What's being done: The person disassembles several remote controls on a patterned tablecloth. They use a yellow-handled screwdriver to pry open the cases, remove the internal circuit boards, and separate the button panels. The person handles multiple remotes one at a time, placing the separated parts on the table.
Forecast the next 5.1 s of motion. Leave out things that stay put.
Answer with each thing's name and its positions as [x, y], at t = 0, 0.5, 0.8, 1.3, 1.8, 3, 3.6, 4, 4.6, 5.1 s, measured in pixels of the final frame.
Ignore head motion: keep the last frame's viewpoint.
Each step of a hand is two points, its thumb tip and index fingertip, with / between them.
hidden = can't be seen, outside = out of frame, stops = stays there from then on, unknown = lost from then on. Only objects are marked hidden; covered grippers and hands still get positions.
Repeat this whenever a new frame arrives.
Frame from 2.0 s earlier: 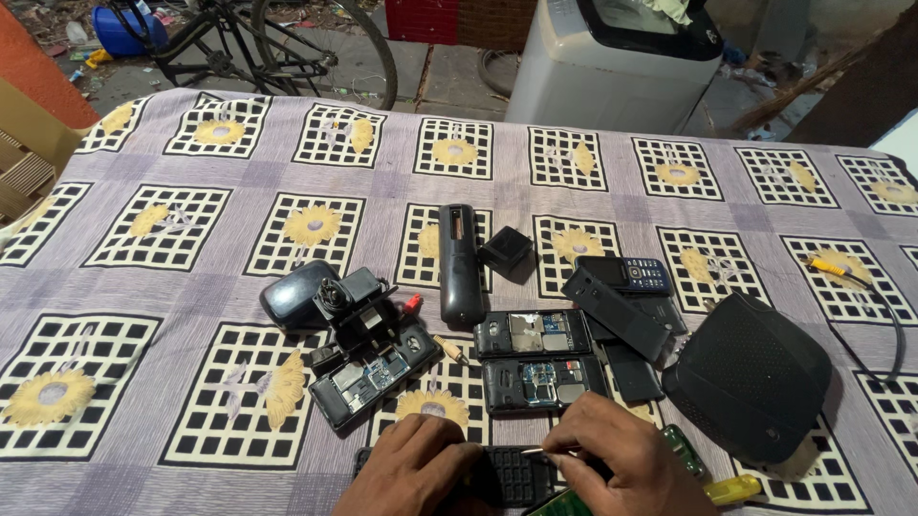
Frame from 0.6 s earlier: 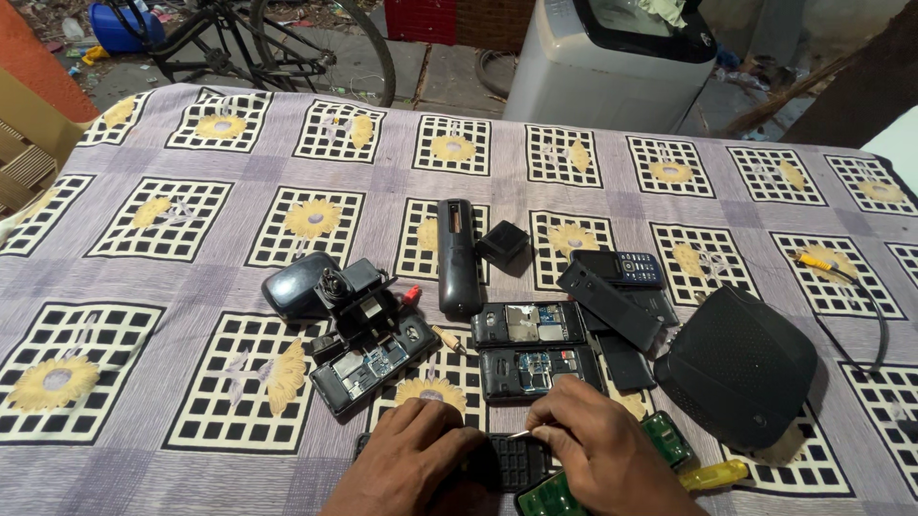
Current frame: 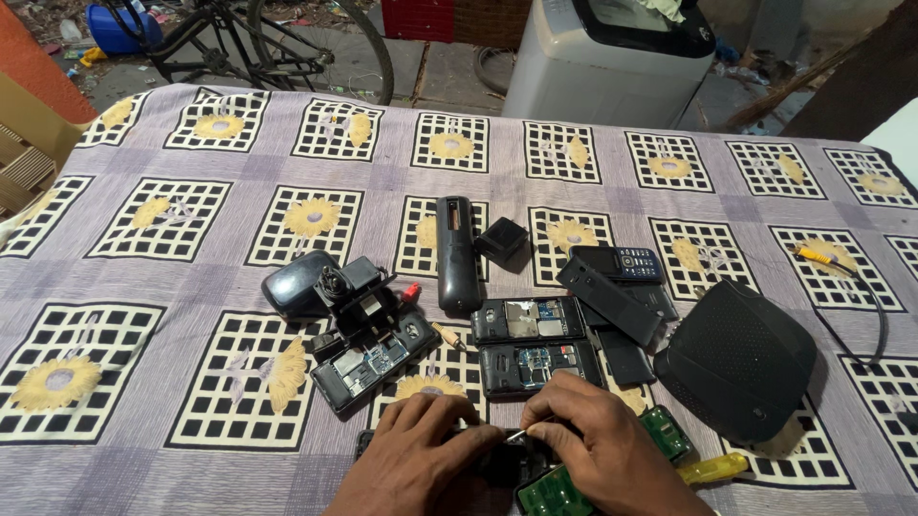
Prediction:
small green-handled screwdriver: [519, 434] [527, 418] [517, 403] hidden hidden hidden hidden hidden [654, 409] [706, 384]
black rubber button pad: [499, 464] [493, 451] [462, 434] [363, 396] [397, 368] hidden hidden hidden [417, 397] [417, 397]
black remote front shell with button holes: [480, 466] [486, 458] [508, 449] [477, 447] [522, 451] hidden hidden hidden [503, 442] [503, 442]
black remote control with colored buttons: [456, 254] [456, 254] [456, 254] [456, 254] [456, 254] [457, 241] [478, 264] [544, 365] [554, 386] [617, 331]
left hand: [473, 474]/[496, 426] [483, 453]/[485, 429] [453, 398]/[450, 391] [323, 331]/[338, 328] [379, 363]/[377, 345] [497, 284]/[442, 256] [451, 279]/[458, 263] [491, 402]/[504, 367] [458, 415]/[480, 378] [313, 326]/[330, 305]
right hand: [534, 429]/[531, 422] [547, 423]/[536, 413] [557, 434]/[528, 414] [567, 426]/[557, 399] [571, 441]/[552, 424] [552, 362]/[541, 352] [552, 358]/[541, 349] [614, 365]/[597, 353] [621, 363]/[597, 353] [688, 334]/[670, 325]

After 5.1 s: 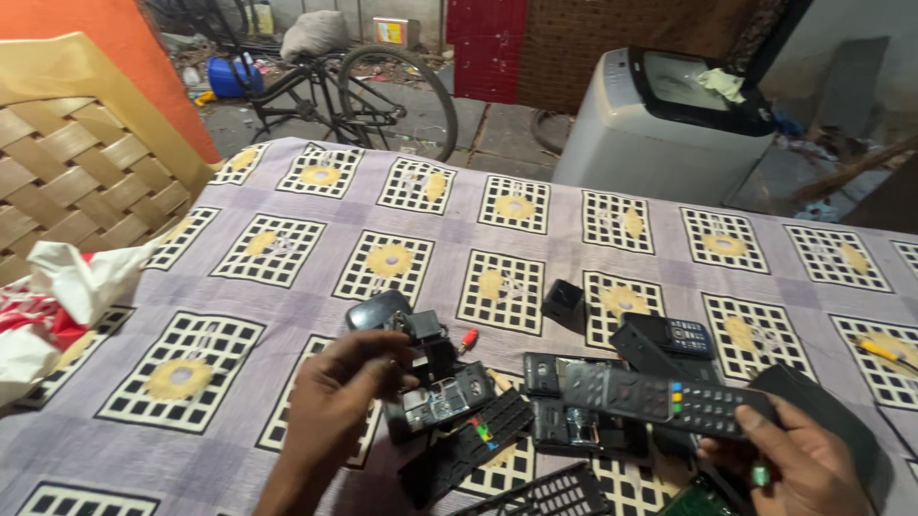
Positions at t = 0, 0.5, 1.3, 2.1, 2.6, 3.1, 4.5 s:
small green-handled screwdriver: [760, 470] [740, 468] hidden [698, 489] [697, 489] [698, 489] [674, 451]
black rubber button pad: [473, 441] [473, 441] [482, 427] [486, 426] [485, 426] [484, 426] [482, 434]
black remote control with colored buttons: [667, 401] [644, 399] [596, 441] [592, 443] [591, 440] [590, 441] [596, 408]
left hand: [388, 363]/[404, 345] [386, 402]/[390, 404] [462, 454]/[477, 412] [466, 448]/[478, 414] [463, 447]/[477, 415] [466, 446]/[478, 418] [447, 436]/[459, 412]
right hand: [743, 416]/[724, 403] [725, 411]/[704, 398] [669, 432]/[650, 416] [670, 426]/[646, 418] [670, 430]/[641, 418] [666, 427]/[639, 420] [681, 418]/[674, 400]

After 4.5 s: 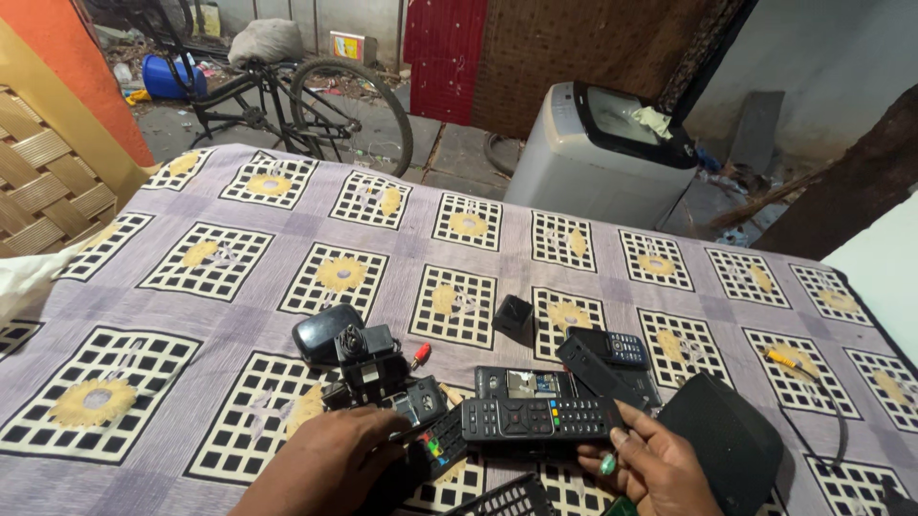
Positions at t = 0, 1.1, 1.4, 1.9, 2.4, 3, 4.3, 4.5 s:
small green-handled screwdriver: [612, 459] hidden hidden hidden [594, 510] outside outside outside
black rubber button pad: [432, 450] [427, 472] [434, 477] [425, 492] [413, 463] outside outside outside
black remote front shell with button holes: [505, 502] outside outside outside outside [583, 489] stops
left hand: [397, 454]/[409, 429] outside outside [379, 499]/[382, 480] [389, 459]/[354, 465] outside [410, 500]/[417, 483] outside
right hand: [619, 427]/[613, 410] outside/[546, 481] outside/[569, 484] [617, 513]/[606, 464] [600, 499]/[580, 464] outside outside/[528, 511] outside

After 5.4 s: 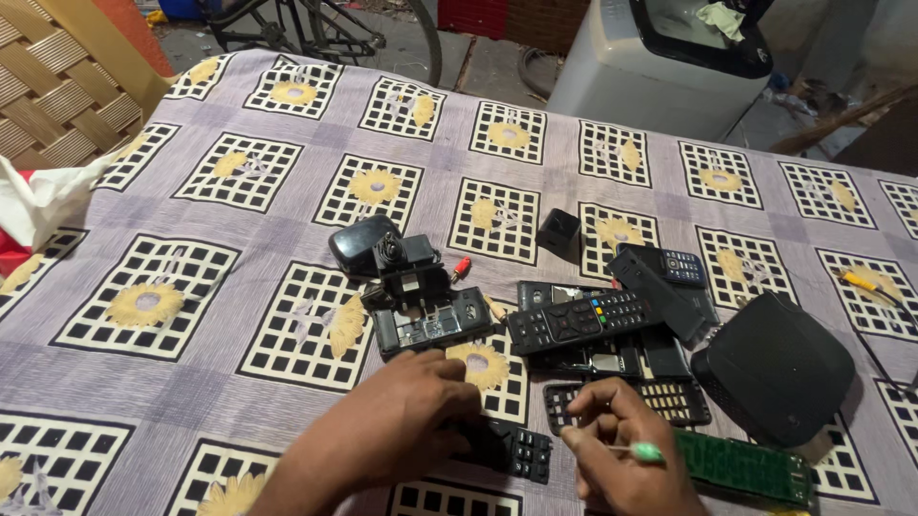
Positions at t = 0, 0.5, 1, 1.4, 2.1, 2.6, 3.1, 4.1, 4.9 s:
small green-handled screwdriver: [631, 450] [600, 428] [529, 438] [570, 438] [582, 460] [573, 462] [570, 462] [563, 455] [578, 456]
black rubber button pad: [499, 444] [468, 451] [469, 443] stops
left hand: [457, 443]/[468, 417] [497, 493]/[492, 459] [508, 483]/[502, 467] [517, 495]/[516, 474] [533, 511]/[533, 475] [539, 498]/[532, 471] [539, 497]/[534, 470] [535, 506]/[534, 473] [525, 495]/[520, 480]
right hand: [567, 428]/[572, 416] [586, 424]/[569, 414] [549, 445]/[548, 431] [583, 453]/[573, 430] [575, 469]/[566, 448] [560, 474]/[568, 461] [547, 467]/[563, 463] [542, 464]/[565, 463] [557, 460]/[573, 461]

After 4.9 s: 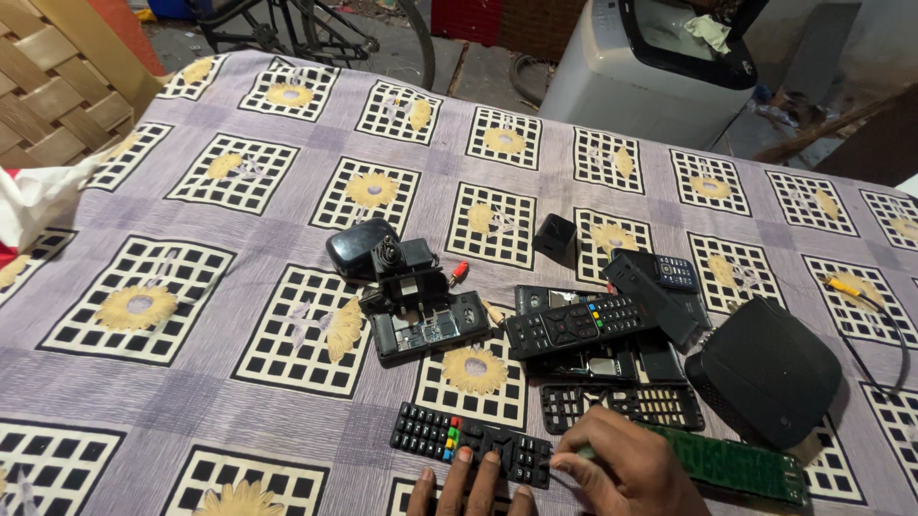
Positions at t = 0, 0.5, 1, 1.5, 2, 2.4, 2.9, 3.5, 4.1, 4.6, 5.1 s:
small green-handled screwdriver: [577, 453] hidden hidden hidden hidden hidden hidden hidden [678, 408] [635, 421] [585, 410]
black rubber button pad: [469, 443] [464, 442] [533, 470] [588, 423] [580, 406] [581, 409] [584, 418] [580, 419] [592, 426] [578, 409] [566, 398]
left hand: [522, 495]/[517, 480] [502, 498]/[494, 476] [528, 483]/[533, 435] [599, 443]/[585, 435] [579, 418]/[582, 412] [578, 420]/[581, 407] [584, 423]/[589, 393] [591, 434]/[589, 406] [590, 431]/[588, 416] [578, 414]/[575, 399] [569, 404]/[566, 390]
right hand: [556, 458]/[571, 458] [570, 457]/[550, 434] [571, 493]/[578, 465] [602, 422]/[603, 413] [605, 424]/[590, 397] [609, 424]/[589, 399] [608, 421]/[597, 407] [608, 423]/[610, 413] [676, 407]/[659, 378] [655, 429]/[653, 409] [612, 429]/[598, 415]

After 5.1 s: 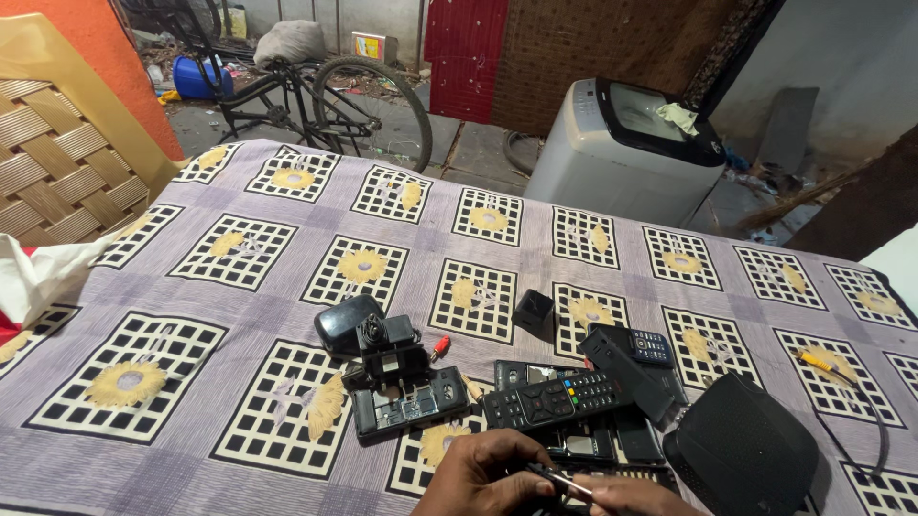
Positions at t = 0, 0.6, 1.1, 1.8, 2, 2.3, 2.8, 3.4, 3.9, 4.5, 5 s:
small green-handled screwdriver: [577, 487] [575, 490] [576, 492] [576, 492] [574, 490] [574, 491] [578, 483] [605, 488] [604, 488] [586, 494] [580, 488]
right hand: [605, 508]/[590, 493] [607, 509]/[589, 492] [606, 512]/[584, 492] outside/[586, 494] [604, 514]/[585, 494] [605, 515]/[590, 500] [612, 514]/[594, 489] [611, 485]/[605, 478] [611, 481]/[610, 477] [597, 515]/[592, 493] outside

